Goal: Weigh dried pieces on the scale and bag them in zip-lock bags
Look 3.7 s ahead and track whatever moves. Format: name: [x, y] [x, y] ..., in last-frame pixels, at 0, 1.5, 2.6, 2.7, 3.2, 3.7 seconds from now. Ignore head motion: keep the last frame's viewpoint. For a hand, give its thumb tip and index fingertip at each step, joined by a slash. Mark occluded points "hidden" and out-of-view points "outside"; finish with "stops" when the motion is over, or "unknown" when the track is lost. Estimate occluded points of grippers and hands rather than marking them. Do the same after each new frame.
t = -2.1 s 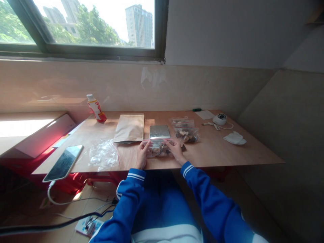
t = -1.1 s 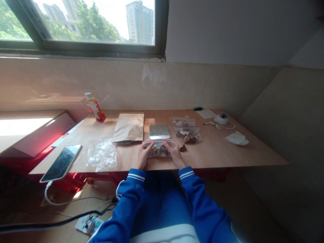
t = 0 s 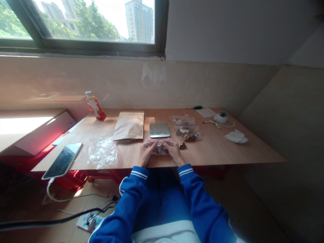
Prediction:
filled zip-lock bag of dried pieces: [159, 147] [171, 138] [191, 131] stops
dark dried piece: [183, 146] [183, 146] [183, 146] [183, 146] [178, 140] [164, 129]
left hand: [157, 142]/[158, 141] [141, 137]/[150, 137] [157, 143]/[149, 133] stops
right hand: [162, 142]/[161, 142] [187, 129]/[177, 134] [189, 127]/[190, 124] [187, 129]/[188, 126] [175, 141]/[174, 141] [165, 128]/[163, 126]

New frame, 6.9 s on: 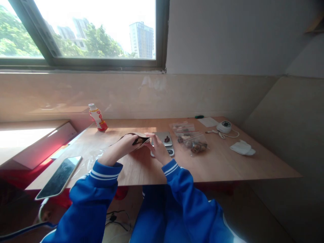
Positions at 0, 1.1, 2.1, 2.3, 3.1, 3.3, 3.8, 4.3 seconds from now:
brown kraft paper pouch: [139, 140] [141, 142] [132, 142] [132, 143] [131, 143] [131, 143] [131, 144] [135, 142]
handful of brown dried pieces: [139, 141] [138, 138] [158, 138] stops
left hand: [142, 142]/[142, 144] [140, 144]/[143, 132] unknown
right hand: [145, 143]/[145, 136] [153, 139]/[149, 138] [155, 153]/[148, 154] [154, 154]/[148, 155] [154, 155]/[148, 156] [153, 154]/[148, 155] [154, 155]/[148, 154] [154, 152]/[148, 151]

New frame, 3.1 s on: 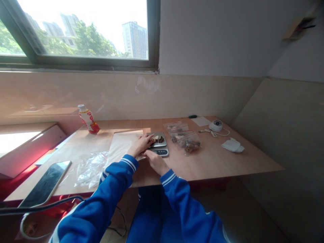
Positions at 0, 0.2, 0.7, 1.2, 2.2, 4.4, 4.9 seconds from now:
brown kraft paper pouch: [125, 145] [124, 145] [124, 145] [128, 144] [127, 142] [134, 141] [133, 140]
left hand: [153, 142]/[154, 137] [152, 142]/[153, 139] [154, 142]/[154, 140] [132, 164]/[134, 153] [127, 153]/[130, 153] [133, 147]/[135, 145] [131, 149]/[132, 147]
right hand: [148, 156]/[142, 157] [147, 155]/[142, 156] [148, 156]/[142, 155] [148, 153]/[142, 152] [133, 162]/[127, 158] [131, 152]/[127, 152] [126, 151]/[124, 153]

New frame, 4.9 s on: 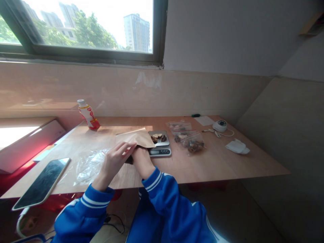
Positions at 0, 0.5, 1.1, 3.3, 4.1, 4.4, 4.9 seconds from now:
brown kraft paper pouch: [136, 139] [127, 140] [129, 142] [129, 142] [127, 143] stops
left hand: [133, 148]/[135, 146] [115, 143]/[117, 140] [117, 146]/[120, 143] [126, 153]/[128, 149] [121, 149]/[123, 146] stops
right hand: [128, 150]/[126, 151] [164, 145]/[164, 142] [160, 141]/[159, 139] [121, 155]/[118, 152] [168, 141]/[166, 140] [165, 143]/[164, 142] [166, 140]/[164, 139]

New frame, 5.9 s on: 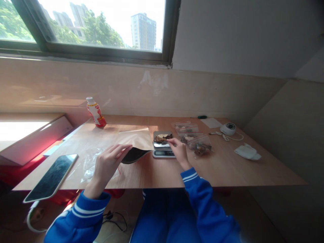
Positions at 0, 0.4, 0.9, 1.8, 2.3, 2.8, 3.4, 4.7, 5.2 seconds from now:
brown kraft paper pouch: [136, 142] [136, 142] [134, 141] [130, 137] stops
clear zip-lock bag with red strip: hidden hidden hidden [105, 162] [146, 147] [158, 139] [151, 141] [153, 151] [152, 150]
left hand: [128, 151]/[130, 147] [128, 152]/[130, 148] [128, 153]/[130, 150] [117, 171]/[115, 171] [147, 169]/[147, 163] [155, 153]/[155, 145] [144, 151]/[143, 151] [144, 151]/[142, 153] [144, 151]/[142, 154]
right hand: [169, 142]/[166, 142] [163, 145]/[159, 145] [176, 145]/[171, 145] [185, 157]/[181, 157] [157, 158]/[153, 154] [156, 150]/[155, 149] [171, 138]/[171, 135] [164, 144]/[163, 145] [162, 133]/[159, 133]

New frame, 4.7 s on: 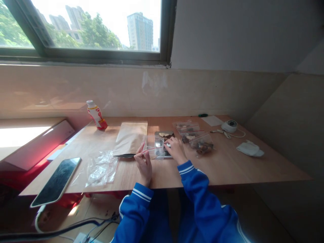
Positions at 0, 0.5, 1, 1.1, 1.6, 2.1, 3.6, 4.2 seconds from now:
right hand: [166, 144]/[165, 145] [163, 133]/[160, 133] [166, 142]/[165, 140] [167, 140]/[166, 139] [166, 133]/[162, 131] [159, 138]/[159, 138] [166, 133]/[162, 132] [165, 137]/[164, 135]

